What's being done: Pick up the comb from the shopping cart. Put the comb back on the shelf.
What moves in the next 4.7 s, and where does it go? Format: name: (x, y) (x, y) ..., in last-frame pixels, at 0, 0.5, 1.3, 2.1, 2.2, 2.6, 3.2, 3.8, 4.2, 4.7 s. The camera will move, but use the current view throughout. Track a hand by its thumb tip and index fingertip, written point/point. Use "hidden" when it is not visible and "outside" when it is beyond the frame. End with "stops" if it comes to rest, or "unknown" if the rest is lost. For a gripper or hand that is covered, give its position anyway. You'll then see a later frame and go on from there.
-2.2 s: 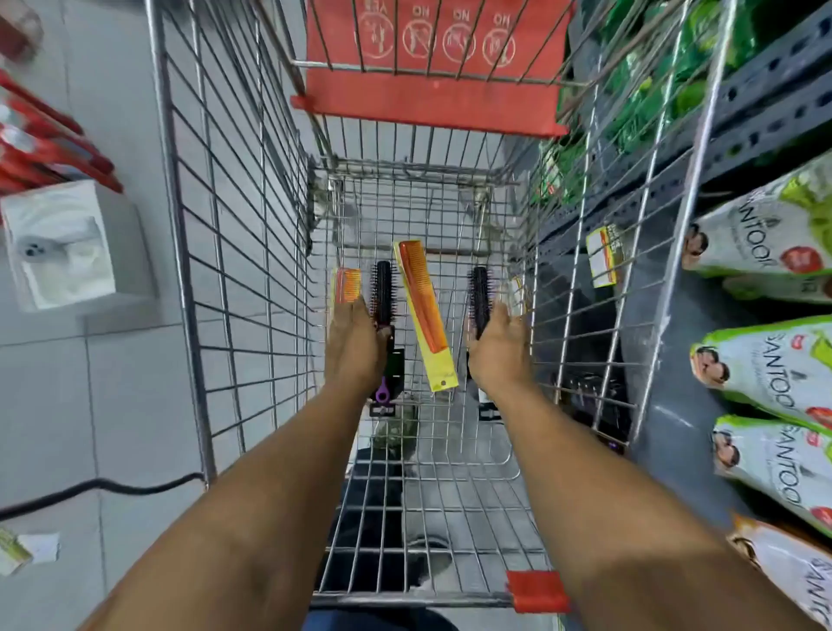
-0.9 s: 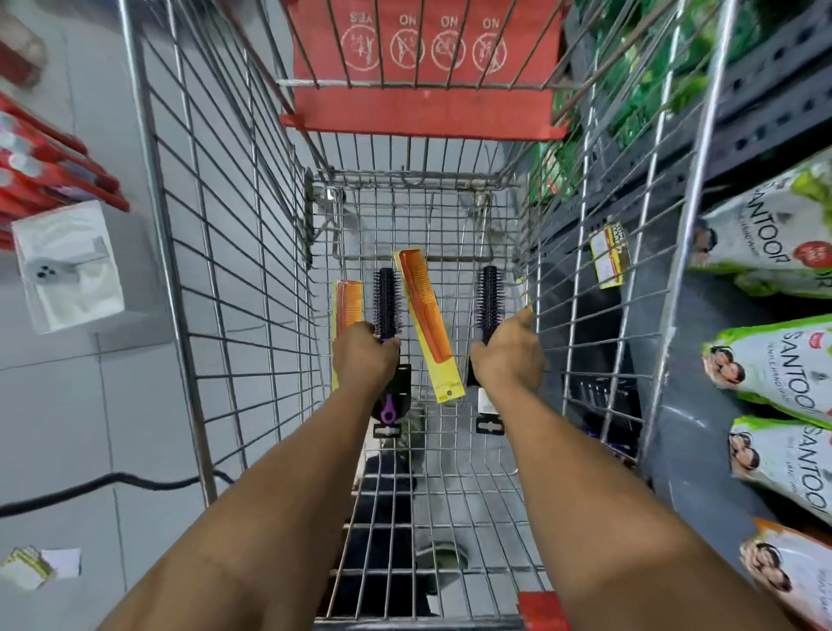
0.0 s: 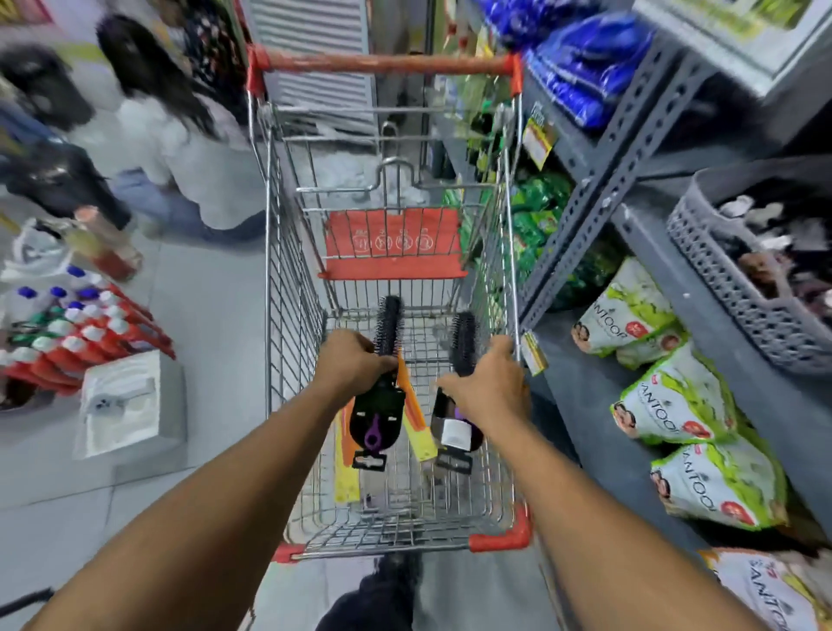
black and purple round hairbrush with green label: (381, 384) (472, 384) outside outside outside outside outside outside stops
black and purple round hairbrush with white sticker: (459, 393) (595, 421) outside outside outside outside outside outside hidden hidden
left hand: (401, 359)/(379, 365) (510, 358)/(480, 355) outside outside outside outside outside outside outside (467, 220)/(464, 158)
right hand: (444, 375)/(490, 350) (574, 383)/(652, 351) outside outside outside outside outside outside outside (685, 257)/(736, 202)

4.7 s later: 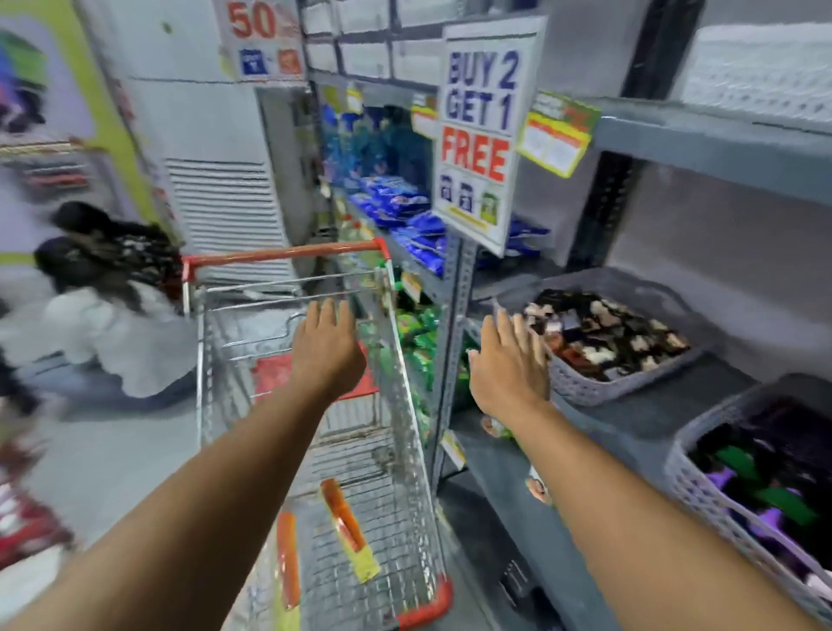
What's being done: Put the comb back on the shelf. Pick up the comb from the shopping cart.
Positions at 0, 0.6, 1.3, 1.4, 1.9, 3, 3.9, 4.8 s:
orange comb on yellow card: (287, 572) (287, 572) (288, 567) (288, 569) (287, 565) (298, 472) (619, 545) outside
orange comb on yellow card: (348, 530) (348, 530) (343, 522) (344, 525) (343, 524) (368, 455) outside hidden
left hand: (345, 345)/(338, 308) (261, 469)/(260, 431) (283, 552)/(282, 551) (278, 557)/(280, 558) (273, 554)/(271, 552) (304, 446)/(302, 447) (647, 480)/(638, 479) outside
right hand: (474, 344)/(492, 310) (358, 441)/(358, 407) (350, 521)/(354, 508) (347, 529)/(354, 513) (339, 529)/(350, 516) (369, 445)/(369, 455) (817, 611)/(792, 594) unknown

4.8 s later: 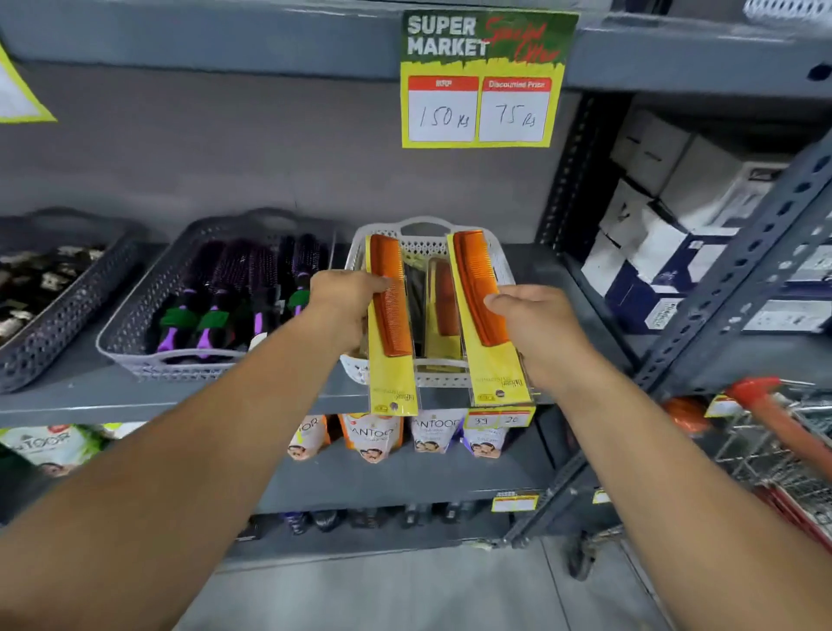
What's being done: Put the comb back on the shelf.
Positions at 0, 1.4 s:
orange comb on yellow card: (486, 319) (432, 312)
left hand: (394, 287)/(385, 285) (377, 276)/(379, 279)
right hand: (485, 296)/(488, 288) (434, 298)/(438, 301)

